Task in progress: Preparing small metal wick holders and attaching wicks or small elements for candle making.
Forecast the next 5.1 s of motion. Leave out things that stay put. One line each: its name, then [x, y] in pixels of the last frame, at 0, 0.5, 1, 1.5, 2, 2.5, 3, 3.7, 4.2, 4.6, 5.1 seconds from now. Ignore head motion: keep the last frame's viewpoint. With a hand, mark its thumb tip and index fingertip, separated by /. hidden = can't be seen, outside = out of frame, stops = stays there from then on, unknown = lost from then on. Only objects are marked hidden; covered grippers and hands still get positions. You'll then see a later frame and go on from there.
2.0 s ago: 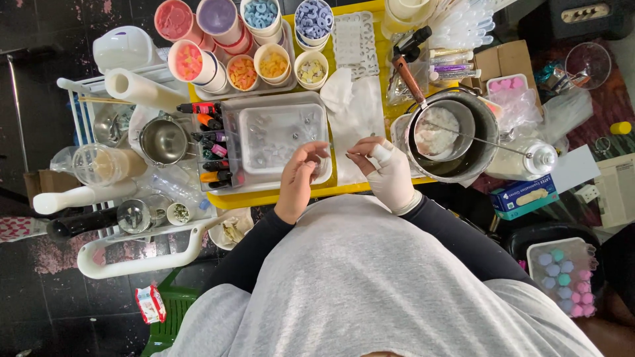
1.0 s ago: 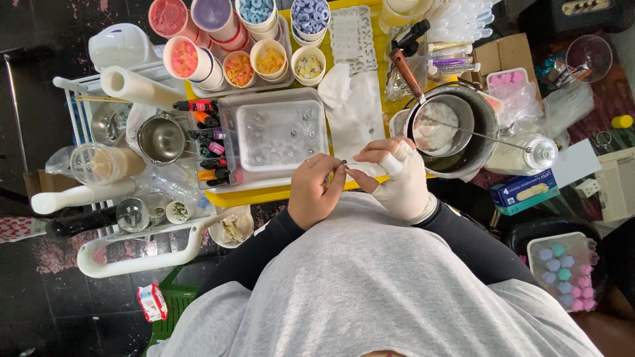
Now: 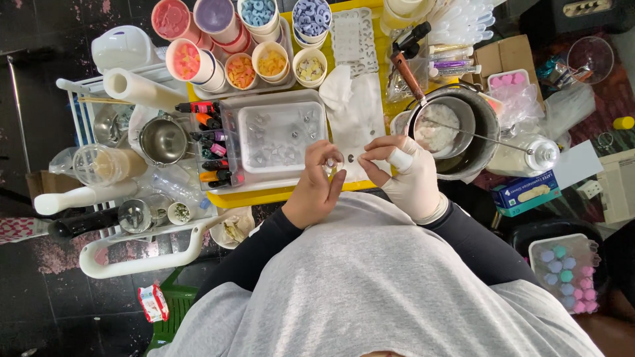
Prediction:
small clear plastic candle cup: [332, 166] [338, 164] [338, 165] [338, 164] [336, 162] [337, 162] [339, 161] [335, 160] [281, 121] stops
small metal wick holder: [350, 158] [340, 162] [341, 162] [340, 161] [337, 160] [338, 160] hidden hidden [281, 121] stops
left hand: [343, 174]/[332, 146] [345, 176]/[320, 153] [347, 177]/[320, 153] [346, 174]/[319, 153] [346, 173]/[317, 149] [348, 173]/[323, 146] [348, 174]/[325, 150] [344, 174]/[324, 150] [292, 134]/[274, 112] [293, 126]/[280, 111] [289, 126]/[272, 115]
right hand: [362, 162]/[368, 157] [349, 177]/[354, 171] [346, 177]/[349, 171] [346, 177]/[349, 170] [347, 171]/[348, 166] [346, 171]/[346, 162] [345, 170]/[346, 166] [339, 173]/[342, 168] [349, 176]/[352, 165] [350, 171]/[352, 163] [358, 150]/[369, 128]

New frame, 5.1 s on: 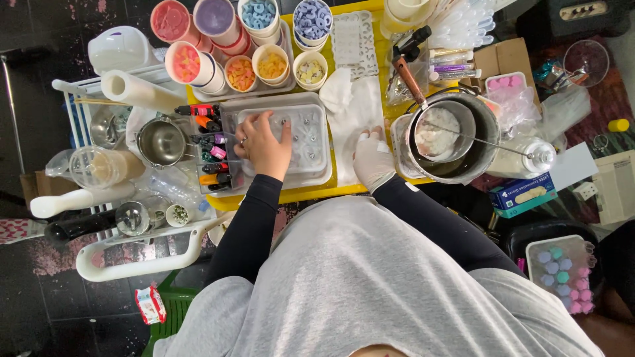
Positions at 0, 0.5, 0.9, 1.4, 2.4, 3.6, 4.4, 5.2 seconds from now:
small metal wick holder: hidden hidden hidden [337, 159] [349, 172] [339, 170] [341, 174] [341, 169]
short white candle wick: hidden hidden hidden [348, 155] [354, 171] [343, 169] stops
left hand: [288, 127]/[271, 116] [287, 161]/[283, 156] [304, 160]/[301, 157] [331, 162]/[334, 160] [344, 175]/[352, 171] [334, 175]/[339, 165] [301, 164]/[285, 143] [299, 166]/[289, 146]
right hand: [357, 152]/[368, 129] [369, 142]/[367, 143] [368, 141]/[367, 134] [348, 161]/[350, 152] [352, 176]/[358, 167] [346, 174]/[347, 171] [348, 177]/[350, 170] [349, 171]/[351, 166]

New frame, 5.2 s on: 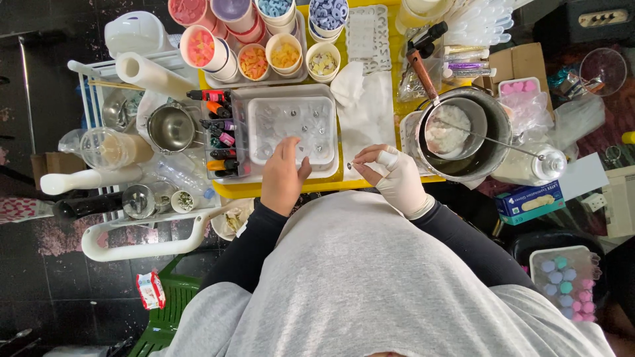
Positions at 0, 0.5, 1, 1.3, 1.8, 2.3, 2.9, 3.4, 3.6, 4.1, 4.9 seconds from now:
small clear plastic candle cup: hidden [337, 161] [342, 170] [343, 169] [342, 169] [343, 168] [342, 171] [336, 172] [331, 172] [331, 170] [295, 149]
small metal wick holder: [349, 166] [350, 168] [346, 171] [345, 170] [345, 170] [344, 169] [339, 171] [334, 173] [332, 174] [332, 170] [295, 149]
left hand: [306, 161]/[298, 140] [342, 182]/[324, 141] [351, 186]/[328, 159] [350, 184]/[328, 157] [351, 184]/[329, 160] [351, 184]/[332, 161] [347, 186]/[342, 180] [342, 188]/[328, 174] [342, 187]/[316, 163] [334, 182]/[326, 154] [308, 161]/[292, 143]
right hand: [357, 169]/[359, 163] [358, 175]/[363, 169] [353, 182]/[356, 177] [353, 182]/[352, 175] [352, 181]/[352, 174] [351, 180]/[353, 173] [347, 190]/[343, 178] [340, 188]/[339, 177] [337, 191]/[340, 168] [340, 187]/[338, 159] [350, 185]/[348, 167]

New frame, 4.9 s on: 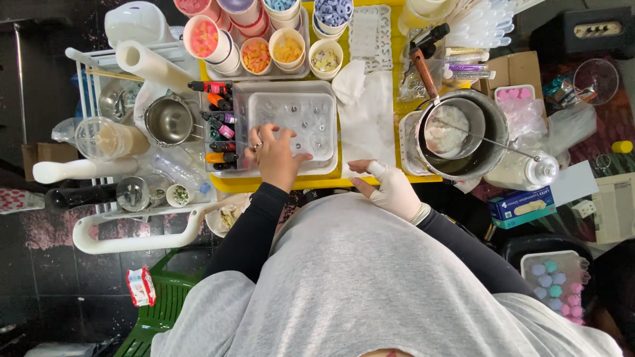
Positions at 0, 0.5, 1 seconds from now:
left hand: [310, 158]/[294, 140] [311, 156]/[292, 137] [297, 158]/[289, 149]
right hand: [352, 182]/[351, 164] [453, 91]/[444, 84] [426, 80]/[421, 80]

